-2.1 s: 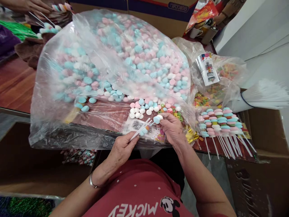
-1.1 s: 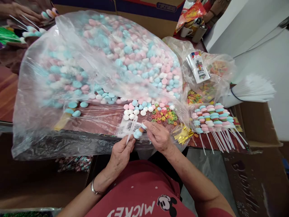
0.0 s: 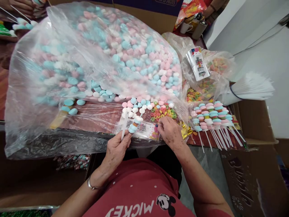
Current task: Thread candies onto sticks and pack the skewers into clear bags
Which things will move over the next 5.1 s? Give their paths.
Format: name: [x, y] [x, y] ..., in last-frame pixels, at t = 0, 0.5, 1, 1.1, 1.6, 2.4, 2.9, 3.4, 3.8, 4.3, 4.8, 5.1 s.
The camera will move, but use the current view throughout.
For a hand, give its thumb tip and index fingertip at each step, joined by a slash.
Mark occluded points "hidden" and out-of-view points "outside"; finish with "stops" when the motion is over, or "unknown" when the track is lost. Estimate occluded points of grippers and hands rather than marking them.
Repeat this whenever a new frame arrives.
blue and white candy skewer: [135, 125] [135, 126] [141, 128] [142, 129] [143, 130] [134, 128] [126, 126] [123, 124] [124, 125] [126, 126] [129, 127] [136, 130]
bunch of white sticks: [124, 128] [125, 128] [134, 129] [136, 130] [136, 130] [125, 130] [115, 127] [111, 125] [112, 126] [115, 126] [119, 127] [128, 134]
blue and white marshmallow piece: [138, 120] [139, 121] [144, 124] [146, 125] [147, 126] [137, 125] [129, 122] [126, 119] [126, 120] [129, 121] [132, 123] [141, 127]
yellow gummy ring: hidden hidden [154, 118] [154, 119] [150, 122] [140, 121] [131, 118] [128, 114] [128, 115] [131, 116] [135, 118] [144, 123]
white marshmallow piece: hidden hidden hidden hidden hidden hidden hidden [147, 126] [152, 126] [151, 125] [154, 121] [156, 119]
left hand: [130, 135]/[129, 142] [131, 134]/[131, 141] [134, 137]/[134, 143] [135, 138]/[134, 145] [135, 138]/[135, 146] [129, 137]/[128, 145] [122, 135]/[124, 140] [119, 134]/[121, 138] [120, 134]/[121, 139] [123, 134]/[124, 138] [124, 137]/[123, 145] [130, 139]/[127, 148]
right hand: [160, 122]/[158, 123] [153, 120]/[151, 123] [154, 119]/[154, 119] [155, 119]/[156, 118] [150, 125]/[151, 122] [148, 110]/[145, 108] [146, 110]/[143, 110] [149, 131]/[147, 131] [161, 125]/[155, 125] [153, 126]/[148, 121] [152, 130]/[146, 126] [155, 120]/[154, 116]

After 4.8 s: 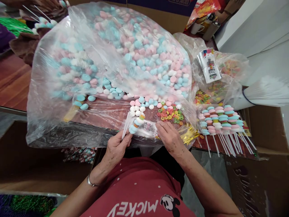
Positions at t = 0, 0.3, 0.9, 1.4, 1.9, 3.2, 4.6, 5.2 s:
blue and white candy skewer: [135, 125] [143, 129] [146, 130] [145, 129] [153, 125] [241, 122] [241, 117] [241, 117]
bunch of white sticks: [126, 125] [135, 133] [137, 133] [136, 129] [139, 125] [140, 123] [124, 122] [118, 118]
white and pink candy skewer: hidden hidden hidden hidden hidden hidden [132, 124] [127, 120]
blue and white marshmallow piece: [139, 122] [147, 127] [149, 127] [148, 126] [154, 123] hidden hidden hidden
yellow gummy ring: [142, 118] [151, 123] [153, 124] [150, 125] [156, 120] hidden hidden hidden
white marshmallow piece: [161, 122] [163, 119] [157, 120] [153, 122] [160, 117] [248, 115] [238, 109] [238, 109]
left hand: [130, 135]/[129, 143] [136, 138]/[133, 146] [137, 137]/[133, 147] [139, 136]/[137, 143] [146, 135]/[144, 143] [150, 132]/[147, 135] [134, 131]/[136, 135] [128, 128]/[131, 130]
right hand: [158, 130]/[153, 125] [162, 121]/[161, 117] [156, 122]/[156, 116] [156, 126]/[149, 119] [153, 129]/[163, 107] [245, 122]/[240, 119] [145, 113]/[143, 112] [142, 114]/[139, 113]

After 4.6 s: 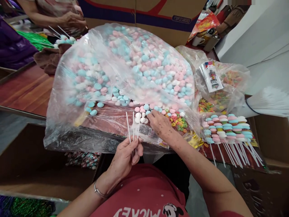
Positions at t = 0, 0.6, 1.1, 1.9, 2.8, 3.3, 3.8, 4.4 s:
bunch of white sticks: [131, 128] [125, 125] [134, 130] [142, 130] [143, 131] [145, 133] [140, 129] [139, 129]
white and pink candy skewer: [138, 131] [133, 127] [142, 128] [148, 131] [150, 132] [151, 134] [145, 130] [145, 130]
white marshmallow piece: hidden hidden [155, 118] [156, 122] [155, 125] [154, 129] [145, 131] [144, 131]
left hand: [140, 138]/[141, 141] [135, 134]/[136, 137] [137, 138]/[136, 148] [142, 141]/[137, 151] [145, 142]/[142, 150] [146, 143]/[146, 150] [143, 137]/[141, 144] [143, 137]/[140, 145]
right hand: [150, 120]/[148, 119] [146, 121]/[144, 120] [152, 120]/[155, 117] [155, 123]/[157, 119] [156, 126]/[151, 121] [156, 132]/[149, 125] [165, 122]/[161, 119] [161, 124]/[158, 126]

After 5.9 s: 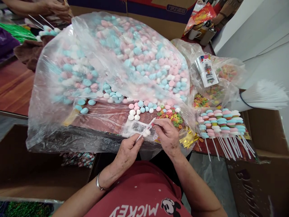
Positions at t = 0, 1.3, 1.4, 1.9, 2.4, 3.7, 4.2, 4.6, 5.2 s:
bunch of white sticks: [144, 131] [134, 126] [135, 126] [136, 125] [139, 125] [140, 127] [136, 126] [130, 124] [132, 123]
white and pink candy skewer: [147, 131] [140, 127] [140, 127] [141, 127] [143, 127] [144, 128] [143, 129] [137, 125] [138, 126]
white marshmallow piece: [146, 133] [139, 129] [140, 129] [140, 129] [141, 129] [142, 131] [141, 131] [136, 128] [136, 129]
red gummy ring: [152, 124] [141, 125] [142, 124] [142, 125] [144, 125] [145, 127] [143, 128] [138, 124] [139, 126]
pink and white marshmallow piece: hidden [151, 110] [150, 110] [152, 112] [154, 113] [148, 119] [145, 125] [140, 120] [141, 121]
left hand: [142, 139]/[140, 147] [138, 135]/[134, 145] [137, 135]/[134, 145] [137, 135]/[134, 145] [138, 136]/[135, 145] [139, 137]/[137, 144] [138, 136]/[137, 143] [135, 133]/[133, 142] [134, 134]/[131, 144]
right hand: [157, 125]/[152, 122] [153, 110]/[150, 110] [151, 110]/[148, 110] [149, 112]/[148, 111] [154, 112]/[157, 112] [151, 122]/[145, 117] [147, 127]/[140, 122] [153, 120]/[149, 110] [162, 112]/[158, 113]

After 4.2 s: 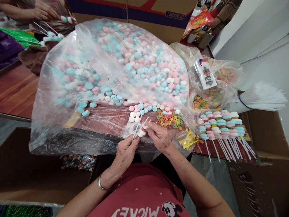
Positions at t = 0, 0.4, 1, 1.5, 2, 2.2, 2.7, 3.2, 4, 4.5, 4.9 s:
bunch of white sticks: [137, 128] [130, 126] [132, 125] [133, 126] [142, 128] stops
white and pink candy skewer: [143, 131] [138, 127] [139, 128] [140, 128] [146, 130] stops
white marshmallow piece: [142, 133] [137, 130] [137, 131] [138, 131] [144, 133] stops
red gummy ring: [144, 130] [138, 126] [139, 128] [140, 128] [146, 130] stops
pink and white marshmallow piece: [145, 127] [140, 122] [141, 123] [142, 124] [148, 126] stops
left hand: [139, 138]/[138, 145] [136, 135]/[134, 144] [135, 136]/[132, 146] [135, 136]/[132, 147] [140, 138]/[137, 147] stops
right hand: [148, 129]/[140, 124] [154, 122]/[149, 112] [162, 114]/[158, 115] [162, 117]/[160, 120] [152, 120]/[150, 116] [152, 121]/[150, 116] [153, 121]/[153, 118] [155, 123]/[152, 118] [155, 122]/[155, 118] [155, 123]/[153, 118] [158, 121]/[155, 116]

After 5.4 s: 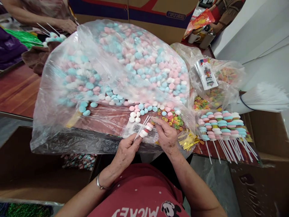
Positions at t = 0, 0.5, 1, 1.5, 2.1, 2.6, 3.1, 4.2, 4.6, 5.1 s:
bunch of white sticks: [142, 128] [139, 129] [114, 125] [114, 124] [114, 124] [115, 124] [132, 131] [134, 130] [134, 127] [137, 129]
white and pink candy skewer: [146, 130] [144, 132] [124, 126] [123, 124] [123, 124] [124, 125] [138, 129] [140, 130] [142, 127] [148, 126]
white marshmallow piece: [144, 133] [143, 134] [122, 131] [121, 129] [121, 129] [122, 130] [135, 133] [138, 135] [139, 132] [144, 133]
red gummy ring: [146, 130] [144, 132] [124, 127] [122, 125] [123, 125] [124, 126] [137, 131] [140, 132] [141, 129] [146, 130]
pink and white marshmallow piece: [149, 127] [146, 129] [125, 122] [124, 120] [124, 120] [125, 121] [140, 126] [141, 128] [143, 125] [149, 126]
green gummy ring: [153, 122] [147, 126] [126, 117] [125, 115] [126, 115] [127, 115] [143, 122] [143, 126] [144, 123] [150, 122]
white marshmallow piece: hidden hidden hidden [141, 113] [140, 116] [138, 120] [147, 117] [144, 123] [146, 120] [152, 119]
left hand: [141, 138]/[137, 148] [140, 138]/[138, 147] [121, 136]/[122, 143] [120, 134]/[122, 139] [120, 134]/[122, 140] [121, 134]/[123, 139] [131, 139]/[129, 148] [135, 139]/[133, 148] [138, 137]/[135, 148] [144, 141]/[140, 151]
right hand: [155, 125]/[151, 120] [150, 131]/[144, 125] [140, 116]/[138, 114] [143, 116]/[139, 116] [143, 118]/[138, 117] [140, 123]/[136, 123] [147, 118]/[149, 115] [147, 127]/[139, 122] [145, 129]/[150, 110] [147, 132]/[148, 121]

